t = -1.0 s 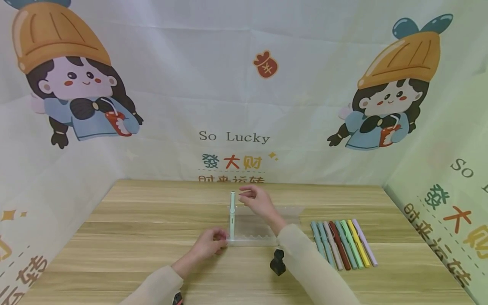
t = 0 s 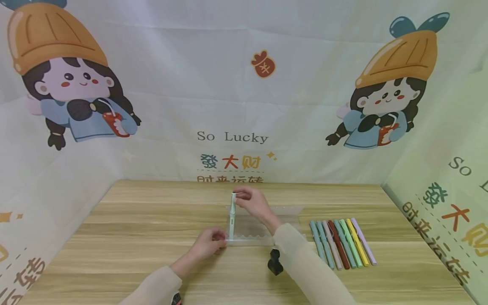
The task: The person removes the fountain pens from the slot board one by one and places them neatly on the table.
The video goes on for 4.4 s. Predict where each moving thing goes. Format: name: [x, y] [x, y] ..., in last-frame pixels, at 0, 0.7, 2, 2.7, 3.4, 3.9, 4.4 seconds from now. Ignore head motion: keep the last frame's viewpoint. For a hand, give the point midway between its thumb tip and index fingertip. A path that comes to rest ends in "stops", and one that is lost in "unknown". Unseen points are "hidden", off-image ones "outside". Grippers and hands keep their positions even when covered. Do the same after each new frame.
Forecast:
pale mint green fountain pen: [233, 216] [240, 209] [288, 225] [325, 236] [365, 236] [377, 240] [374, 241]
right hand: [229, 193] [240, 183] [275, 194] [306, 203] [340, 205] [351, 211] [351, 216]

